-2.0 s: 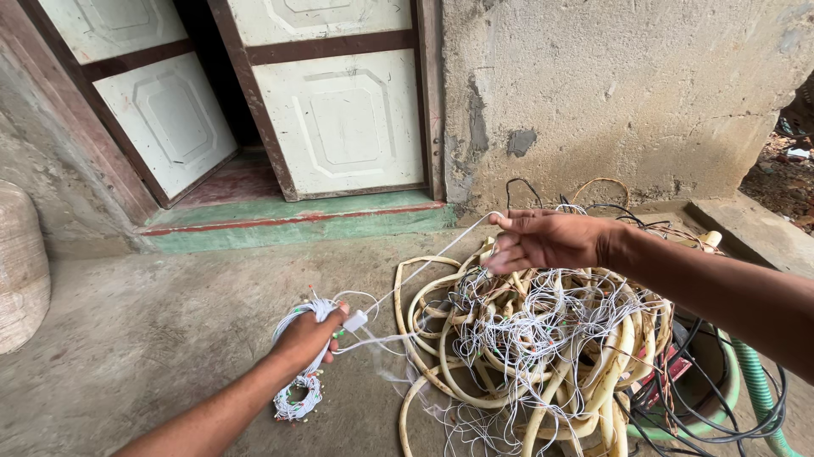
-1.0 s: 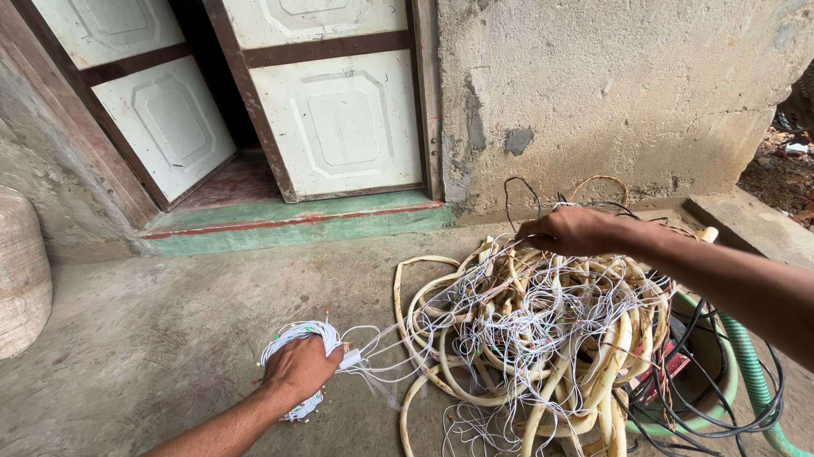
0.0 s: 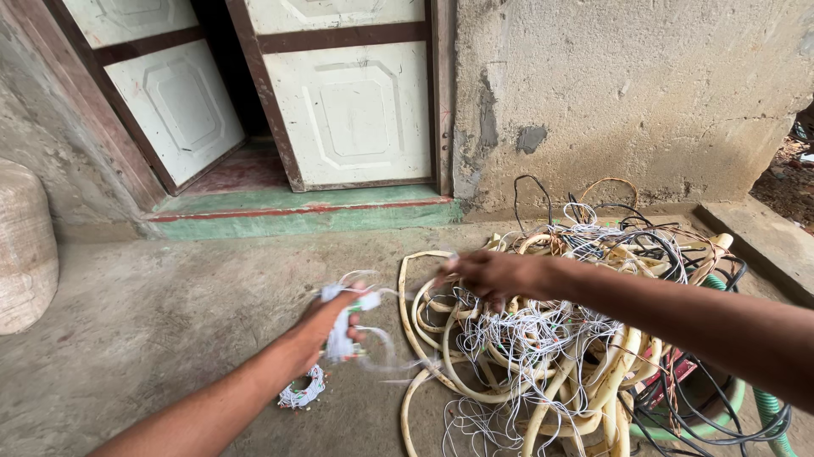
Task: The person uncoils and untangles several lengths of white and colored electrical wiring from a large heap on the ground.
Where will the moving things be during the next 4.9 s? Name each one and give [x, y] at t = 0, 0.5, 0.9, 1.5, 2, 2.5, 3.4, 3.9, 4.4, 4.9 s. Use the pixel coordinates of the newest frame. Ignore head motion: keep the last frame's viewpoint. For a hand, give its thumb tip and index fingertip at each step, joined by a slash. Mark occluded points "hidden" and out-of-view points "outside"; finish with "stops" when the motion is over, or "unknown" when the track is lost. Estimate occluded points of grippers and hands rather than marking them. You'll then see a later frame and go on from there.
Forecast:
white string-light wire coil: [341, 322] [395, 333] [291, 347] [261, 340] [277, 329] [346, 254] [320, 314] [352, 318] [351, 356] [400, 380]
left hand: [359, 290]/[364, 303] [414, 320]/[417, 313] [313, 381]/[306, 371] [277, 360]/[282, 355] [309, 327]/[309, 331] [370, 235]/[385, 233] [355, 296]/[357, 303] [384, 297]/[388, 307] [391, 340]/[377, 351] [427, 329]/[441, 390]
right hand: [449, 258]/[435, 289] [399, 210]/[381, 221] [425, 205]/[420, 198] [453, 94]/[431, 64] [495, 187]/[483, 179] [419, 294]/[422, 243] [463, 323]/[451, 305] [392, 353]/[393, 330] [435, 279]/[442, 299] [457, 248]/[490, 266]

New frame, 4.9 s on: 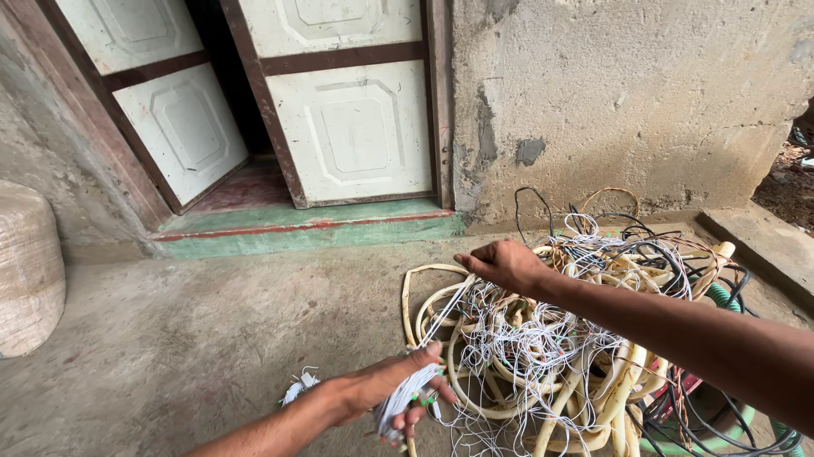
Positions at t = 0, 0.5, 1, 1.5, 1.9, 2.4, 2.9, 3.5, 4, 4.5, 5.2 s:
white string-light wire coil: [404, 396] [407, 275] [359, 304] [329, 294] [310, 298] [323, 353] [363, 354] [379, 362] [405, 293] [357, 307] [372, 339]
left hand: [430, 344]/[446, 405] [374, 220]/[421, 227] [395, 284]/[402, 303] [377, 289]/[354, 269] [354, 295]/[337, 302] [375, 335]/[353, 376] [401, 309]/[399, 359] [397, 312]/[416, 348] [357, 229]/[412, 250] [380, 272]/[384, 281] [402, 344]/[396, 354]
right hand: [459, 261]/[492, 279] [432, 319]/[438, 343] [408, 366]/[406, 385] [433, 357]/[434, 357] [489, 354]/[494, 369] [515, 329]/[507, 317] [397, 366]/[402, 340] [430, 281]/[436, 298] [417, 342]/[416, 367] [401, 373]/[415, 402] [436, 334]/[442, 376]

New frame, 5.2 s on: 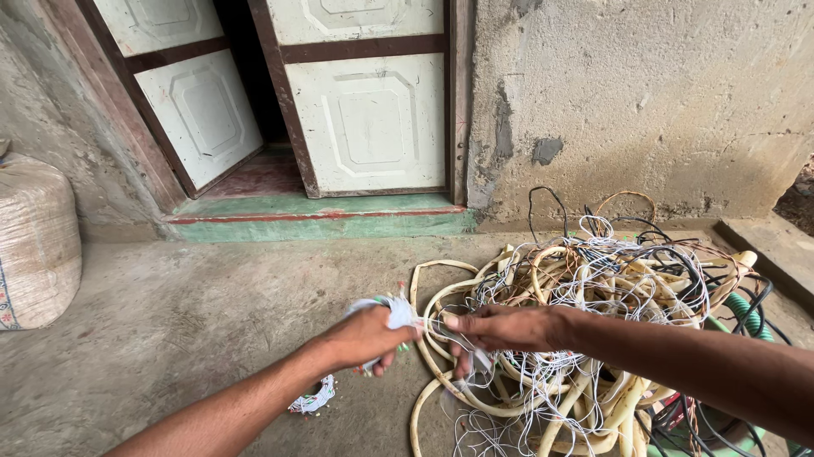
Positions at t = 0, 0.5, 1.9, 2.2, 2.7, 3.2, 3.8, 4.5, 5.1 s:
white string-light wire coil: [385, 324] [343, 304] [364, 366] [385, 361] [361, 343] [340, 366] [359, 359] [372, 367] [420, 258]
left hand: [415, 331]/[408, 340] [380, 312]/[358, 335] [399, 370]/[402, 395] [414, 365]/[418, 389] [395, 347]/[397, 365] [368, 386]/[362, 399] [400, 340]/[395, 376] [409, 351]/[409, 380] [381, 188]/[440, 213]
right hand: [451, 322]/[454, 364] [468, 352]/[462, 369] [516, 288]/[511, 284] [451, 380]/[425, 348] [452, 376]/[452, 405] [481, 323]/[498, 350] [472, 395]/[459, 379] [455, 317]/[444, 322] [449, 292]/[433, 315]

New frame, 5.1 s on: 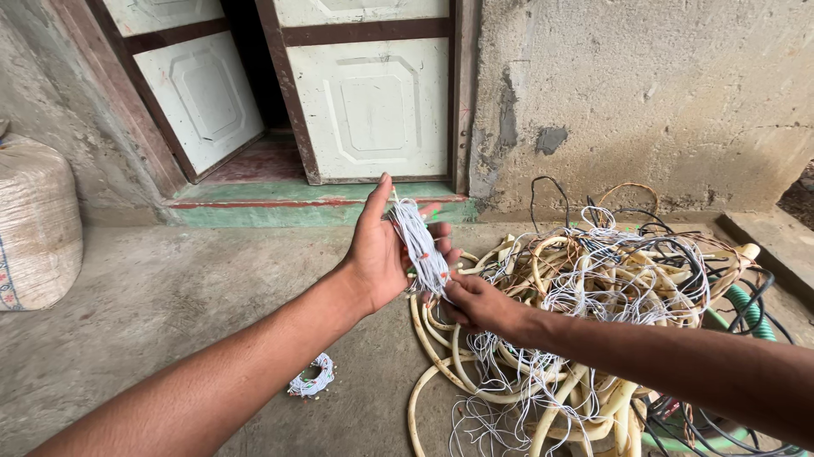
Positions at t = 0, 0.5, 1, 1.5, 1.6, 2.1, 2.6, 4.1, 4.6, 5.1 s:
white string-light wire coil: [418, 249] [402, 282] [398, 308] [407, 376] [403, 378] [422, 347] [402, 324] [380, 373] [399, 366] [407, 378]
left hand: [380, 176]/[439, 204] [405, 221]/[416, 252] [409, 251]/[419, 283] [442, 321]/[443, 365] [441, 326]/[447, 370] [439, 291]/[461, 334] [379, 263]/[415, 285] [396, 301]/[415, 362] [412, 322]/[425, 345] [431, 322]/[445, 355]
right hand: [447, 283]/[430, 307] [414, 336]/[421, 347] [415, 346]/[415, 373] [439, 327]/[443, 344] [438, 310]/[458, 330] [457, 293]/[455, 299] [416, 398]/[431, 390] [460, 314]/[456, 341] [474, 272]/[460, 300] [453, 278]/[437, 291]

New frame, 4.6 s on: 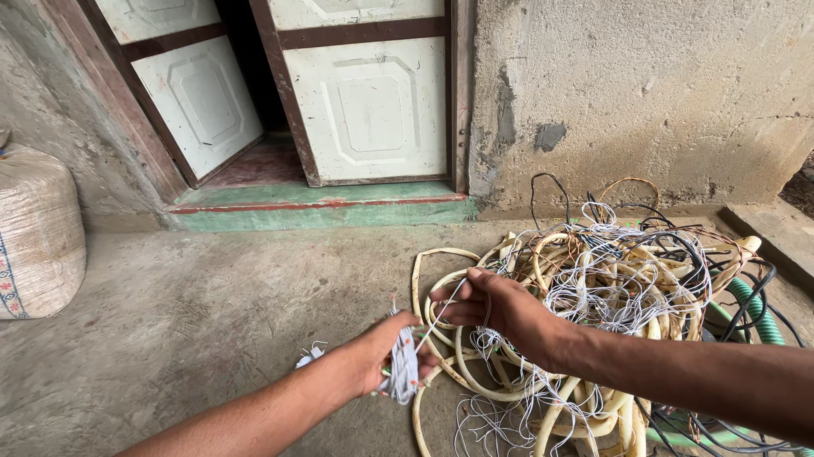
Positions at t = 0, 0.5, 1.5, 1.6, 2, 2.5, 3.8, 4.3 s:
white string-light wire coil: [402, 366] [411, 377] [406, 338] [407, 336] [411, 334] [413, 334] [412, 280] [398, 258]
left hand: [415, 321]/[429, 343] [434, 320]/[449, 353] [430, 313]/[431, 328] [429, 310]/[437, 322] [437, 306]/[439, 313] [427, 295]/[444, 308] [413, 248]/[426, 257] [395, 228]/[407, 233]
right hand: [475, 270]/[462, 298] [454, 276]/[438, 290] [457, 324]/[458, 328] [441, 334]/[440, 345] [426, 338]/[427, 346] [443, 309]/[443, 320] [420, 331]/[450, 270] [412, 302]/[422, 251]

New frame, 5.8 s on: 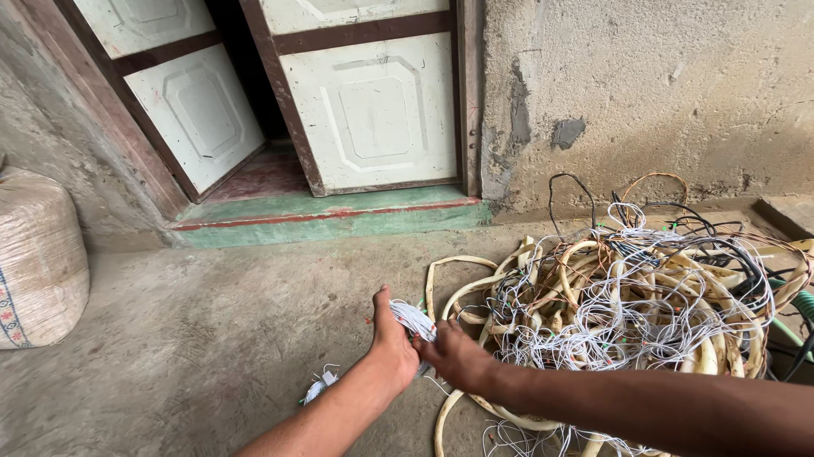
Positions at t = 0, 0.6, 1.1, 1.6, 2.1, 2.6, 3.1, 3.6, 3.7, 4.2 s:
white string-light wire coil: [412, 325] [414, 295] [413, 312] [424, 317] [446, 325] [472, 382] [494, 381] [493, 401] [494, 406] [524, 361]
left hand: [380, 288]/[413, 301] [422, 307]/[431, 303] [417, 320]/[421, 320] [427, 336]/[421, 335] [442, 345]/[440, 338] [431, 294]/[432, 290] [432, 316]/[434, 317] [410, 245]/[428, 236] [413, 251]/[434, 245] [404, 276]/[415, 286]
right hand: [416, 345]/[439, 337] [428, 314]/[445, 311] [431, 326]/[446, 312] [439, 324]/[455, 320] [461, 324]/[476, 316] [480, 375]/[490, 357] [502, 376]/[504, 346] [497, 391]/[500, 366] [498, 393]/[504, 370] [527, 350]/[544, 352]

